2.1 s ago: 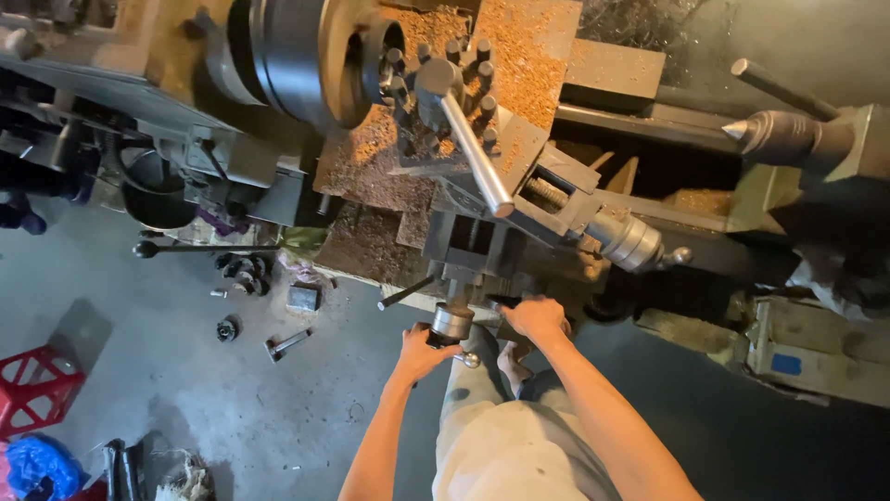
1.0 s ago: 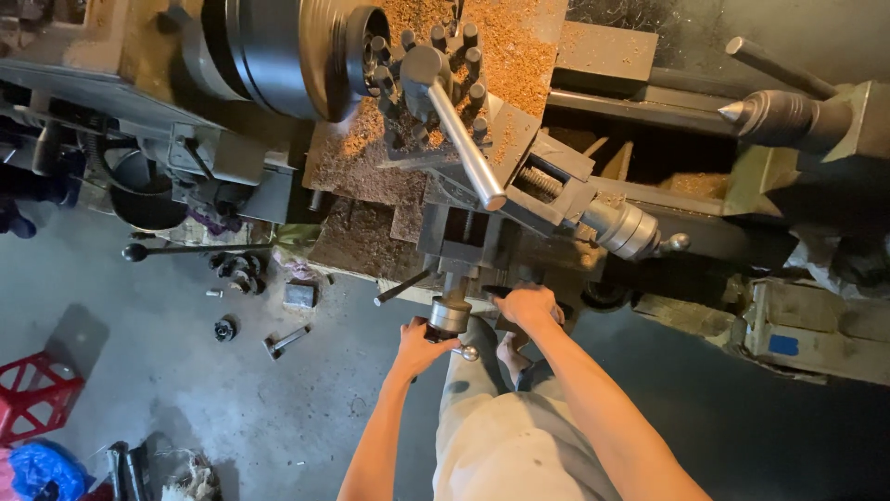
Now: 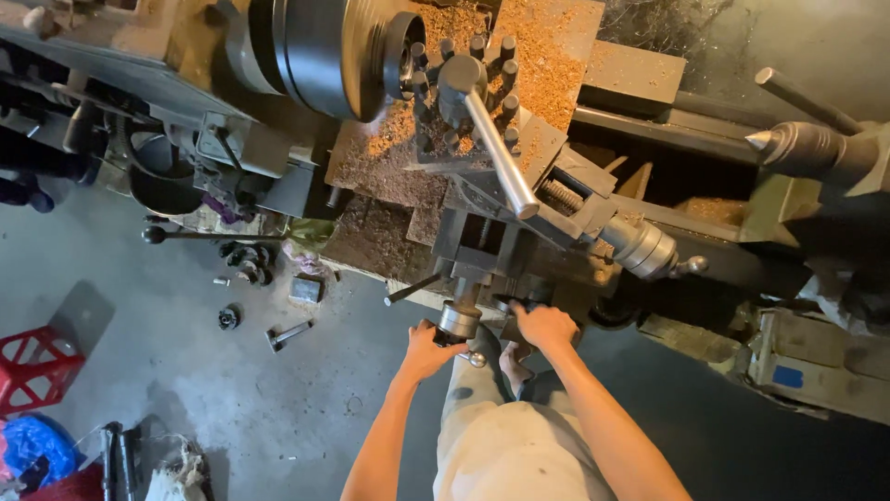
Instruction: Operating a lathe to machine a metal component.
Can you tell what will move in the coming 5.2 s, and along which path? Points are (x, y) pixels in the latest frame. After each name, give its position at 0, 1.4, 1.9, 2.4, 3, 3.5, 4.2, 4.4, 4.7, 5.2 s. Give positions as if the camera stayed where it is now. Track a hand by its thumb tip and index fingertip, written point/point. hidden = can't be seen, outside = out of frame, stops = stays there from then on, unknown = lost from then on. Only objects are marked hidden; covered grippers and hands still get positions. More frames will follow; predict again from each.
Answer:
left hand: (465, 350)/(453, 335) (539, 333)/(522, 327) (546, 329)/(539, 322) (531, 334)/(514, 326) (546, 332)/(523, 325) (541, 335)/(523, 323) (538, 333)/(517, 323) (543, 334)/(522, 325) (546, 340)/(530, 328) (535, 335)/(510, 329)
right hand: (513, 302)/(539, 318) (562, 318)/(561, 304) (552, 321)/(545, 325) (557, 323)/(553, 316) (559, 321)/(557, 318) (555, 322)/(551, 313) (557, 323)/(557, 319) (550, 319)/(547, 322) (549, 319)/(546, 313) (560, 324)/(554, 317)

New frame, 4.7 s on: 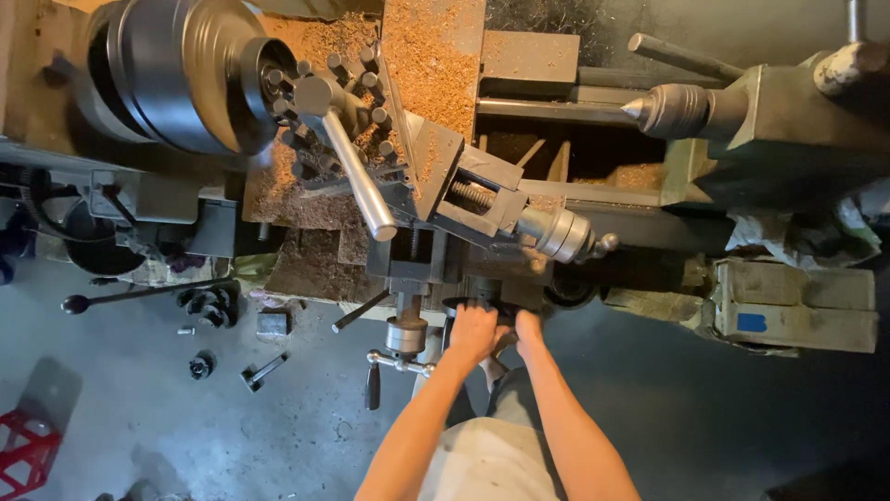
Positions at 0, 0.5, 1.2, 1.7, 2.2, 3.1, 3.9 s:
left hand: (508, 331)/(491, 322) (494, 329)/(471, 326) (510, 326)/(489, 317) (485, 324)/(464, 323) (498, 326)/(478, 322) (496, 330)/(471, 328) (509, 324)/(501, 320)

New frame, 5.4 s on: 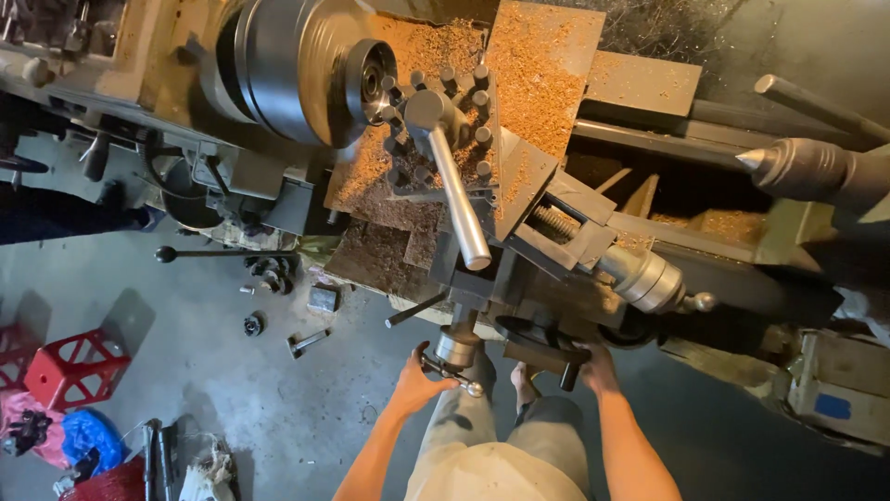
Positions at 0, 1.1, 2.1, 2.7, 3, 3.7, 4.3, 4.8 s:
left hand: (456, 385)/(424, 340) (551, 322)/(538, 324) (529, 316)/(531, 326) (533, 322)/(524, 328) (524, 318)/(519, 326) (536, 321)/(527, 324) (518, 317)/(507, 320) (535, 320)/(534, 321)
right hand: (580, 337)/(577, 333) (563, 342)/(570, 329) (562, 347)/(568, 332) (544, 342)/(564, 340) (569, 347)/(577, 338) (547, 346)/(568, 335) stops

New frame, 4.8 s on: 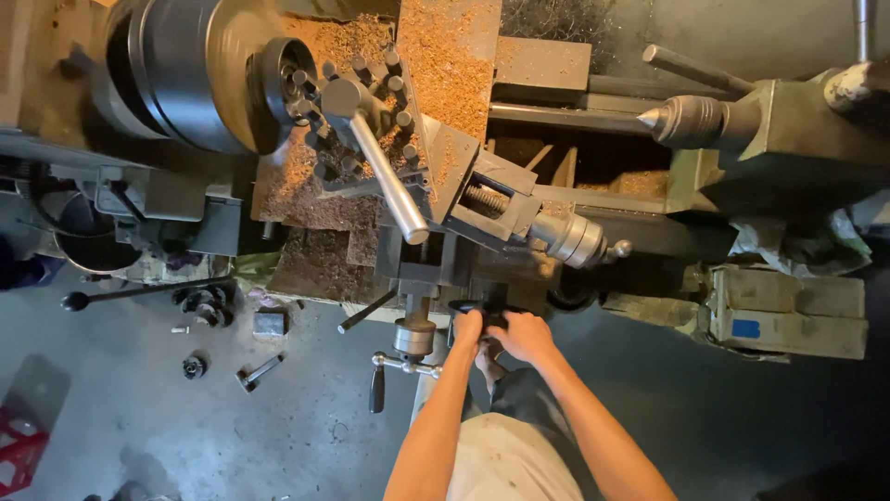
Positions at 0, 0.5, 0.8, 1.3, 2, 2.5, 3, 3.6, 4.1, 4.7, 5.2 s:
left hand: (477, 310)/(477, 311) (470, 304)/(476, 309) (498, 310)/(501, 326) (477, 312)/(480, 318) (471, 304)/(475, 310) (485, 300)/(493, 318) (482, 305)/(476, 316) (480, 338)/(477, 330) (447, 338)/(445, 329) (411, 348)/(384, 337) (425, 356)/(401, 343)
right hand: (489, 330)/(505, 326) (502, 330)/(509, 320) (493, 327)/(503, 319) (507, 329)/(514, 312) (519, 329)/(526, 311) (491, 319)/(504, 314) (488, 320)/(522, 325) (478, 319)/(513, 324) (469, 319)/(503, 318) (472, 316)/(501, 314) (465, 319)/(497, 323)

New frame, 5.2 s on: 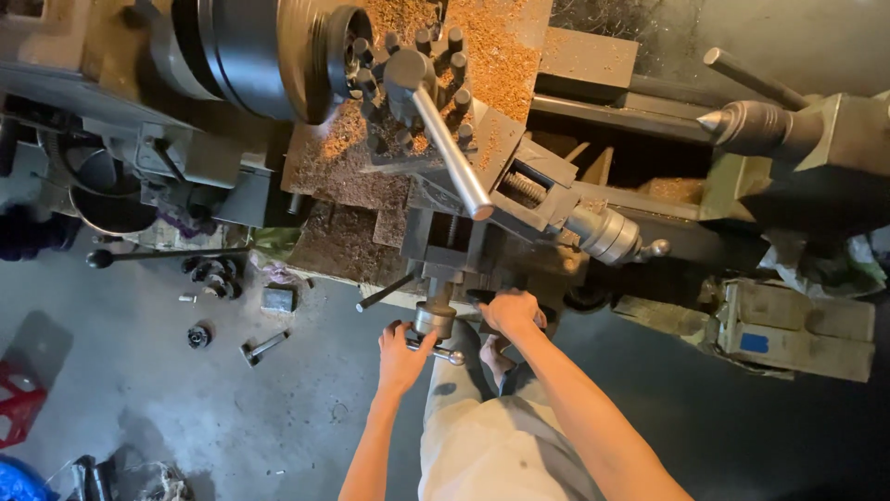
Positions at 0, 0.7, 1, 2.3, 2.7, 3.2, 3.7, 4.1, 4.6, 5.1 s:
left hand: (435, 338)/(410, 324) (435, 354)/(399, 327) (450, 341)/(407, 303) (515, 324)/(502, 316) (512, 319)/(504, 311) (516, 326)/(503, 314) (504, 323)/(484, 318) (512, 322)/(491, 318) (517, 322)/(498, 315) (520, 320)/(504, 312)
right hand: (476, 304)/(507, 310) (536, 305)/(535, 310) (536, 301)/(535, 307) (544, 308)/(542, 298) (522, 302)/(517, 305) (527, 308)/(519, 307) (536, 308)/(532, 301) (546, 303)/(538, 302) (528, 303)/(527, 305) (528, 305)/(520, 304)

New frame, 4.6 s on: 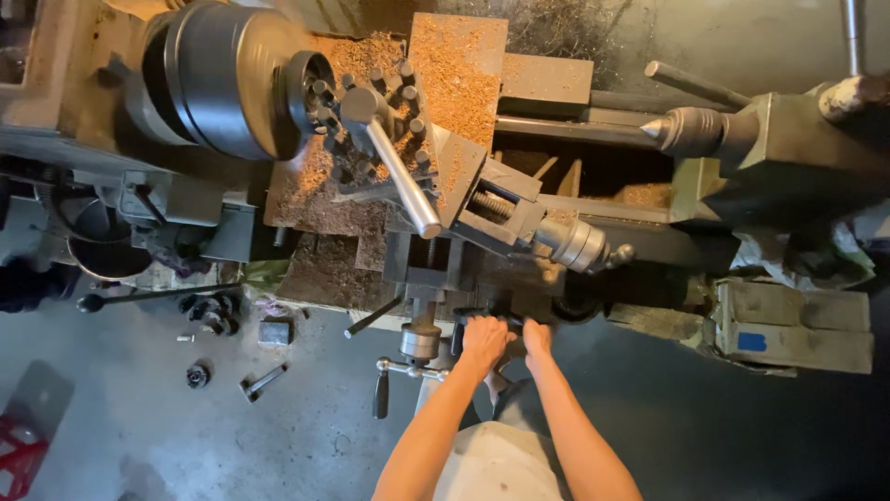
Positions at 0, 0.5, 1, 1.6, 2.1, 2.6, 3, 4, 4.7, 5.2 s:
left hand: (515, 336)/(497, 331) (518, 335)/(502, 328) (495, 332)/(474, 326) (503, 334)/(485, 331) (509, 335)/(492, 330) (514, 334)/(499, 328) (507, 338)/(491, 330) (509, 335)/(500, 330) (513, 340)/(504, 326) (496, 335)/(481, 330)

